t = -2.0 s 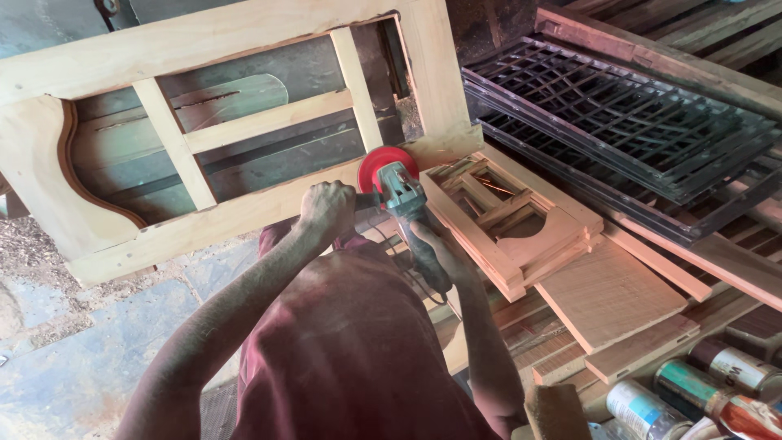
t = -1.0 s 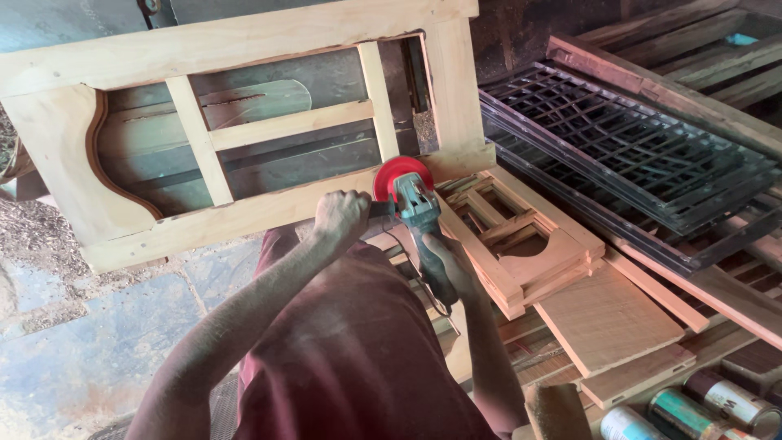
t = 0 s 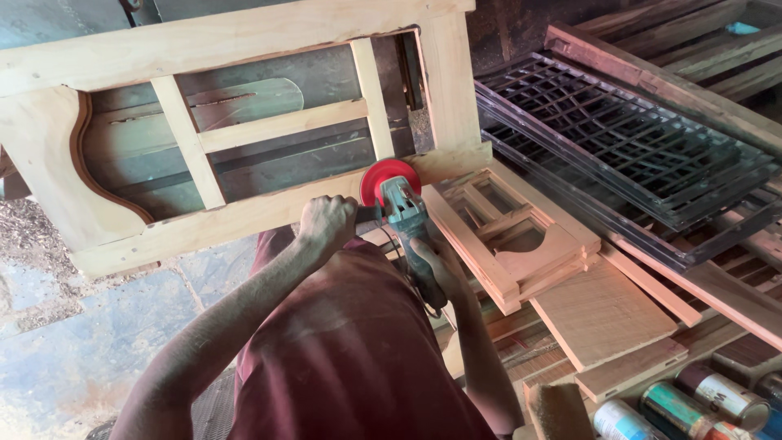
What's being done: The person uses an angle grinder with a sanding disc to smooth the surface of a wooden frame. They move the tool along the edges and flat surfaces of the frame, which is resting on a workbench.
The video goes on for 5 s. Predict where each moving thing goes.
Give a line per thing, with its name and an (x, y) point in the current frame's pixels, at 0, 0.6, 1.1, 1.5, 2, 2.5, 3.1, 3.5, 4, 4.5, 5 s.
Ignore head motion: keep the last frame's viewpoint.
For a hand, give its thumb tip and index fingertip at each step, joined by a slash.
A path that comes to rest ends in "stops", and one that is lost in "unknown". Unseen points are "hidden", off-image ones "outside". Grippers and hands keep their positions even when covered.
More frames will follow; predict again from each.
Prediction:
angle grinder with red sanding disc: (408, 222) (407, 204) (396, 143) (408, 187) (407, 210) (408, 200) (409, 208) (408, 191) (406, 183) (405, 157) (394, 110)
left hand: (347, 216)/(344, 215) (345, 202)/(342, 198) (331, 134)/(329, 134) (342, 183)/(341, 185) (344, 209)/(345, 209) (347, 195)/(344, 195) (349, 202)/(346, 200) (346, 182)/(342, 179) (345, 175)/(343, 176) (344, 142)/(340, 145) (332, 102)/(327, 104)
right hand: (414, 240)/(406, 247) (414, 220)/(406, 232) (405, 156)/(400, 184) (417, 204)/(408, 219) (417, 229)/(411, 248) (419, 219)/(414, 237) (416, 224)/(410, 238) (415, 208)/(410, 226) (415, 200)/(407, 218) (412, 168)/(407, 193) (401, 120)/(397, 154)

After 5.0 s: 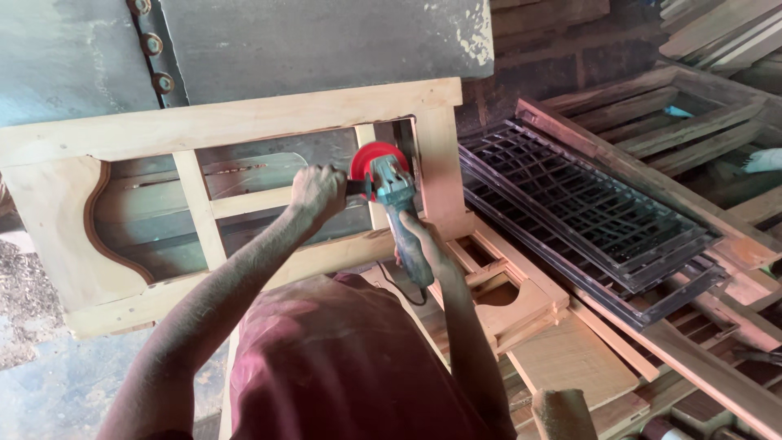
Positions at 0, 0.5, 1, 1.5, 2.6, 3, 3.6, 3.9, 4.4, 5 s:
angle grinder with red sanding disc: (397, 200) (402, 201) (399, 183) (400, 192) (401, 187) (398, 189) (398, 193) (399, 196) (396, 183) (399, 193)
left hand: (340, 187)/(335, 188) (342, 181)/(341, 181) (340, 171)/(340, 173) (338, 179)/(336, 180) (338, 178)/(336, 180) (338, 179)/(336, 180) (336, 185)/(334, 184) (336, 186)/(336, 185) (336, 174)/(336, 173) (338, 185)/(337, 184)
right hand: (405, 214)/(397, 239) (407, 207)/(394, 230) (409, 204)/(400, 230) (408, 201)/(396, 225) (410, 201)/(400, 226) (408, 201)/(398, 225) (408, 205)/(397, 231) (408, 207)/(399, 232) (407, 196)/(396, 219) (409, 207)/(398, 233)

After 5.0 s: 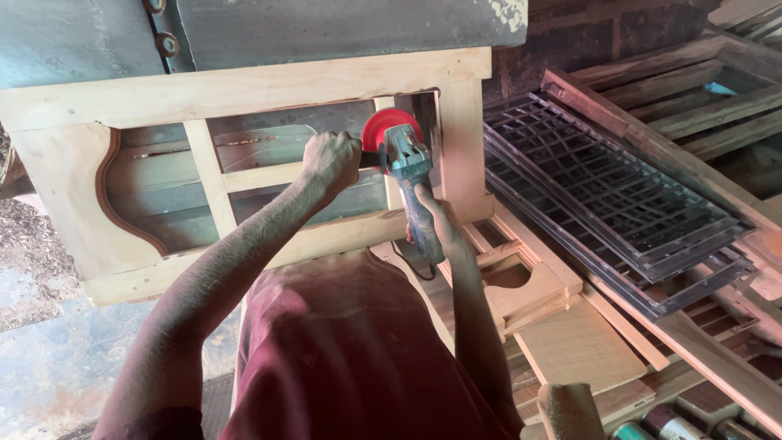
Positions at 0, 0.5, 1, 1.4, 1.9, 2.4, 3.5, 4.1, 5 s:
angle grinder with red sanding disc: (411, 172) (412, 186) (411, 178) (411, 186) (412, 197) stops
left hand: (347, 162)/(347, 160) (351, 172)/(350, 171) (349, 167)/(350, 164) (349, 175)/(349, 171) (350, 185)/(349, 181) (353, 179)/(353, 177) (350, 191)/(349, 190) (350, 193)/(349, 191) (354, 186)/(354, 184)
right hand: (421, 188)/(409, 213) (423, 199)/(412, 225) (423, 192)/(411, 221) (421, 200)/(409, 226) (423, 211)/(409, 236) (426, 207)/(413, 233) (427, 217)/(415, 243) stops

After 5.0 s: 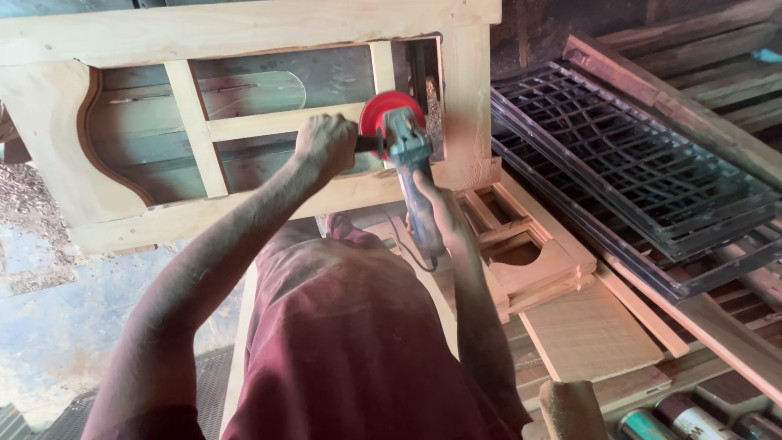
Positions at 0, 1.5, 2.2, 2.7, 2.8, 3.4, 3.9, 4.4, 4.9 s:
angle grinder with red sanding disc: (411, 159) (410, 172) (417, 189) (416, 141) (414, 148) (408, 219) (408, 193) (408, 225) (415, 204)
left hand: (344, 146)/(344, 144) (343, 164)/(342, 161) (351, 171)/(351, 163) (347, 122)/(343, 118) (346, 135)/(343, 132) (344, 208)/(341, 204) (340, 179)/(341, 172) (343, 215)/(344, 210) (351, 191)/(352, 187)
right hand: (420, 174)/(409, 203) (421, 187)/(410, 212) (427, 204)/(414, 224) (425, 157)/(417, 182) (421, 170)/(415, 193) (414, 241)/(408, 249) (415, 214)/(407, 234) (417, 242)/(410, 261) (423, 221)/(413, 240)

